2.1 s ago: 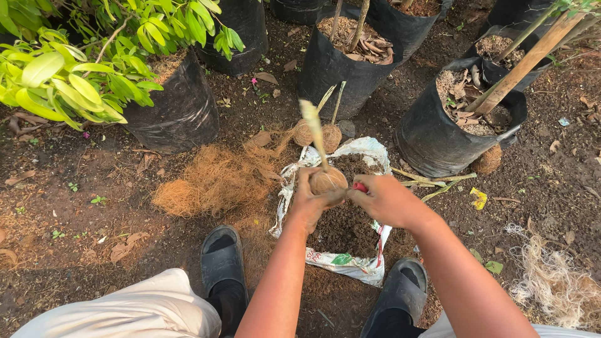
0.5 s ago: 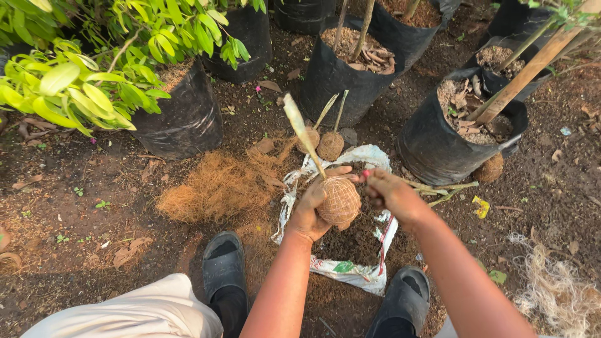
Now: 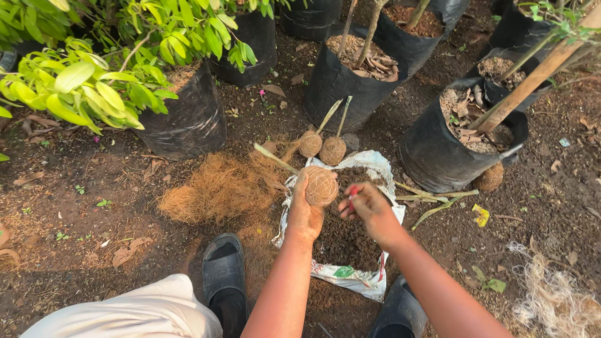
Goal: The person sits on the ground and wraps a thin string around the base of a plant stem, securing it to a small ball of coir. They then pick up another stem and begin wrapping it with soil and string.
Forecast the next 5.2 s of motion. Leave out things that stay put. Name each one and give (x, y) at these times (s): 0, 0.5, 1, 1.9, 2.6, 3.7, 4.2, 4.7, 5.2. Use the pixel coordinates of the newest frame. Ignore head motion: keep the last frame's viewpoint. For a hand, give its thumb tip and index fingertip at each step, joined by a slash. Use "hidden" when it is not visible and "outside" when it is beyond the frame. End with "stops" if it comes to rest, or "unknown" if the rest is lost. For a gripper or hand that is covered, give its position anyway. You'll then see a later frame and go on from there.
string-wrapped coir ball with stem: (319, 186) (318, 183) (324, 189) (335, 204) (341, 203) (323, 193) (315, 194) (328, 192) (336, 191)
red thread spool: (354, 192) (326, 221) (328, 223) (373, 180) (386, 177) hidden hidden hidden hidden
left hand: (302, 173)/(319, 169) (317, 177)/(307, 172) (330, 193)/(319, 178) (326, 186)/(339, 183) (344, 204)/(338, 183) (301, 175)/(332, 170) (302, 179)/(318, 175) (318, 184)/(316, 179) (346, 198)/(334, 175)
right hand: (354, 197)/(347, 194) (331, 227)/(327, 220) (334, 231)/(328, 223) (381, 159)/(378, 191) (385, 159)/(386, 178) (357, 185)/(355, 202) (359, 184)/(356, 190) (345, 202)/(350, 201) (355, 202)/(355, 202)

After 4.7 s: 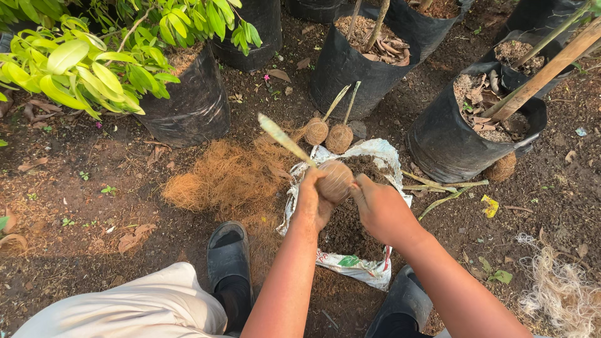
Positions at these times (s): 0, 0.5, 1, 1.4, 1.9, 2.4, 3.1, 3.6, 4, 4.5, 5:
string-wrapped coir ball with stem: (334, 180) (343, 179) (339, 205) (342, 216) (336, 189) (328, 181) (330, 200) (334, 201) (328, 181) (334, 181) (349, 171)
red thread spool: hidden hidden (397, 178) (421, 161) (390, 179) (349, 203) (365, 203) (377, 184) (383, 176) (407, 167) (410, 159)
left hand: (324, 172)/(322, 167) (353, 186)/(341, 162) (351, 217)/(348, 186) (339, 205)/(356, 193) (316, 171)/(337, 168) (296, 168)/(329, 167) (337, 196)/(332, 170) (325, 182)/(338, 166) (301, 166)/(334, 163) (310, 165)/(340, 162) (324, 156)/(364, 150)
right hand: (353, 190)/(357, 189) (363, 191)/(363, 191) (398, 169)/(396, 187) (398, 171)/(418, 171) (366, 185)/(389, 189) (342, 209)/(346, 207) (378, 171)/(369, 210) (378, 170)/(376, 186) (390, 166)/(383, 179) (378, 163)/(401, 177) (380, 163)/(407, 170)

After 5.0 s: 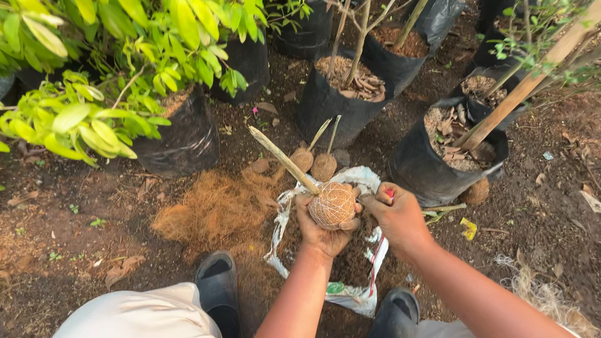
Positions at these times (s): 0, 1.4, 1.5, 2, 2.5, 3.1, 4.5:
string-wrapped coir ball with stem: (332, 205) (349, 124) (350, 128) (351, 146) (349, 154) (359, 168) (361, 131)
red thread spool: (389, 193) (368, 162) (366, 162) (369, 159) (364, 155) (377, 139) hidden
left hand: (310, 190)/(346, 185) (354, 114)/(342, 109) (360, 122)/(345, 114) (362, 136)/(350, 135) (346, 139)/(344, 137) (355, 152)/(349, 146) (356, 108)/(362, 117)
right hand: (362, 197)/(386, 204) (365, 172)/(358, 163) (369, 172)/(358, 150) (368, 165)/(358, 153) (378, 164)/(378, 154) (386, 144)/(387, 139) (369, 169)/(364, 162)

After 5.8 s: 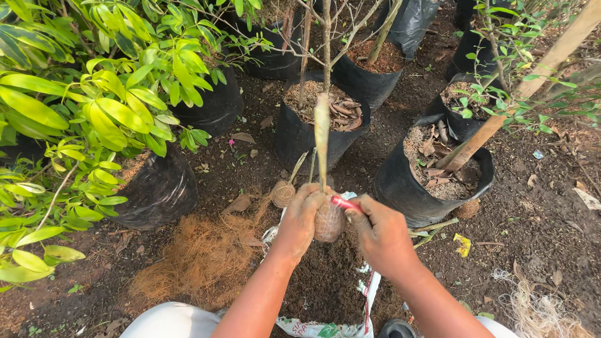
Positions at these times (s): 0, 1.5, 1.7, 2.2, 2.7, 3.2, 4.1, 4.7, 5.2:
string-wrapped coir ball with stem: (327, 217) (302, 210) (291, 203) (272, 212) (270, 242) (237, 290) (216, 312) (243, 316) (272, 316)
red thread spool: (346, 205) (334, 236) (331, 256) (340, 219) (342, 234) (296, 268) (261, 312) hidden hidden
left hand: (320, 196)/(329, 194) (294, 192)/(304, 182) (285, 184)/(286, 176) (273, 197)/(268, 191) (275, 227)/(269, 221) (253, 308)/(237, 266) (226, 318)/(205, 292) (246, 310)/(244, 293) (280, 315)/(269, 286)
right hand: (350, 211)/(347, 205) (337, 244)/(335, 237) (334, 262)/(332, 259) (347, 232)/(339, 225) (343, 252)/(343, 246) (293, 290)/(298, 280) (245, 336)/(240, 313) (255, 325)/(253, 320) (280, 290)/(285, 287)

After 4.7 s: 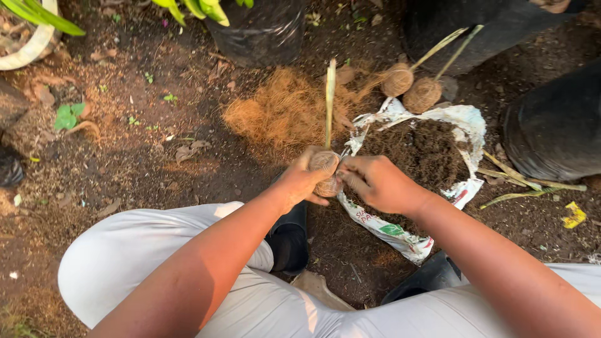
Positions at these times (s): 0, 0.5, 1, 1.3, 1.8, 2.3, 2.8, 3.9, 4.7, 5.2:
string-wrapped coir ball with stem: (325, 172) (361, 181) (402, 155) (414, 145) (403, 113) (406, 95) (428, 67) (437, 58) (428, 69) (428, 69)
left hand: (334, 166)/(327, 154) (375, 180)/(361, 154) (412, 134)/(401, 129) (427, 131)/(407, 122) (418, 113)/(393, 105) (404, 93)/(394, 87) (421, 71)/(415, 53) (434, 78)/(423, 61) (463, 141)/(453, 138) (480, 175)/(472, 168)
right hand: (345, 179)/(343, 175) (380, 158)/(384, 158) (432, 135)/(399, 145) (436, 130)/(411, 134) (425, 117)/(421, 122) (411, 106)/(416, 99) (430, 86)/(444, 72) (443, 96)/(458, 81) (564, 221)/(560, 217) (515, 220)/(509, 213)

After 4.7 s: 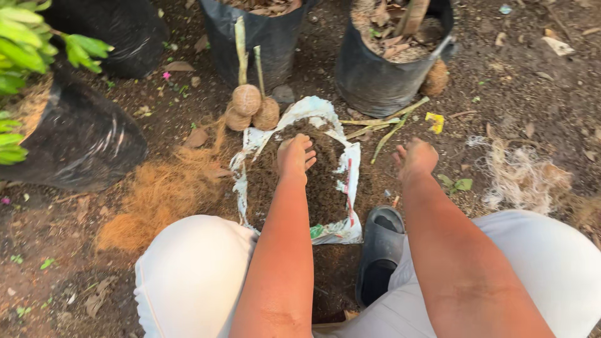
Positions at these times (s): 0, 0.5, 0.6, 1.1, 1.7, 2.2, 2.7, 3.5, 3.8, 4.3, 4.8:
green striped leaf cutting: (388, 136) (388, 136) (388, 136) (379, 136) (406, 143) (390, 130) (330, 126) (339, 124) (344, 128) (339, 130) (319, 128)
left hand: (304, 138)/(301, 138) (345, 148)/(339, 145) (351, 150)/(350, 148) (366, 140)/(357, 148) (369, 137)/(367, 154) (320, 139)/(316, 146) (265, 188)/(267, 184) (297, 187)/(284, 150) (307, 175)/(291, 143) (297, 161)/(291, 159) (292, 151)/(292, 157)
right hand: (415, 141)/(412, 139) (394, 161)/(388, 159) (390, 161)/(386, 158) (371, 155)/(373, 153) (377, 152)/(379, 152) (365, 142)/(367, 143) (308, 161)/(312, 162) (311, 147)/(316, 152) (319, 148)/(320, 153) (317, 148)/(320, 153) (308, 144)/(312, 154)

